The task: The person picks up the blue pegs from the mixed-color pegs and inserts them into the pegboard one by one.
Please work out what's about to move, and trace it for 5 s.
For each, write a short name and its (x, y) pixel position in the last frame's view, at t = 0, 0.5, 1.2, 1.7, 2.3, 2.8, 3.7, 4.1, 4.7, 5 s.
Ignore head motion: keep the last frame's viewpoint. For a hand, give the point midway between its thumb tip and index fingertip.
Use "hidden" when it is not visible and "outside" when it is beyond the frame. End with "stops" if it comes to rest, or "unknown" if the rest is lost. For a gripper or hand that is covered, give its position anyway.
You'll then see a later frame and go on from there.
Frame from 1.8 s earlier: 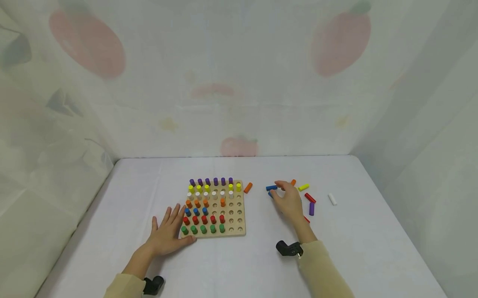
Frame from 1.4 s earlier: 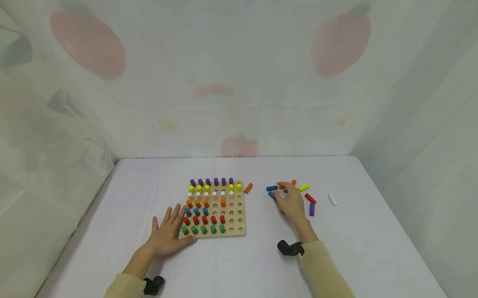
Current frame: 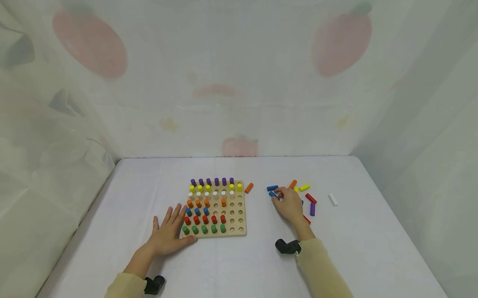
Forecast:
blue peg: (274, 195) (274, 195) (272, 191) (270, 190) (260, 193) (248, 196) (230, 198) (223, 203) (217, 208) (216, 209)
right hand: (269, 196) (269, 197) (269, 194) (265, 191) (253, 193) (243, 195) (227, 198) (217, 203) (210, 207) (209, 208)

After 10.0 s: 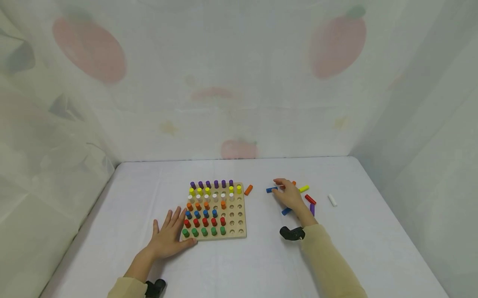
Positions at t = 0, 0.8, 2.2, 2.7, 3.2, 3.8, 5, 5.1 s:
blue peg: (272, 190) (272, 190) (272, 191) (271, 190) (270, 188) (265, 188) (247, 197) (246, 197)
right hand: (268, 186) (268, 189) (267, 192) (267, 191) (266, 189) (261, 189) (242, 197) (241, 197)

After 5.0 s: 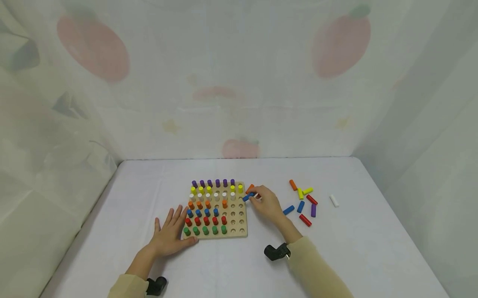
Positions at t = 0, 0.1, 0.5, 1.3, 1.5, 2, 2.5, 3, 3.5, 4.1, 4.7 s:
blue peg: (249, 196) (247, 197) (241, 199) (232, 206) (230, 208) (227, 209) stops
right hand: (243, 196) (242, 196) (236, 199) (226, 205) (223, 207) (220, 208) (218, 212) (217, 213) (219, 210) (231, 205) (253, 200)

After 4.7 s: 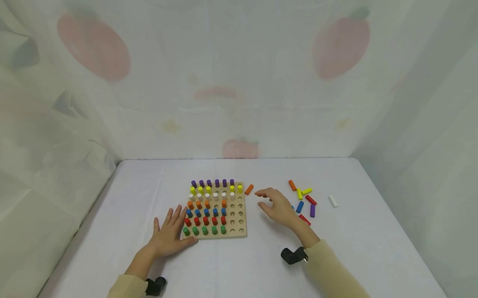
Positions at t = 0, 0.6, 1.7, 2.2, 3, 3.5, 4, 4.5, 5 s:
blue peg: (288, 210) (288, 210) (288, 210) (288, 210) (286, 206) (282, 203) (278, 204) (269, 203) (260, 202)
right hand: (252, 200) (275, 203) (286, 209) (284, 211) (282, 209) (279, 206) (274, 206) (264, 205) (255, 204)

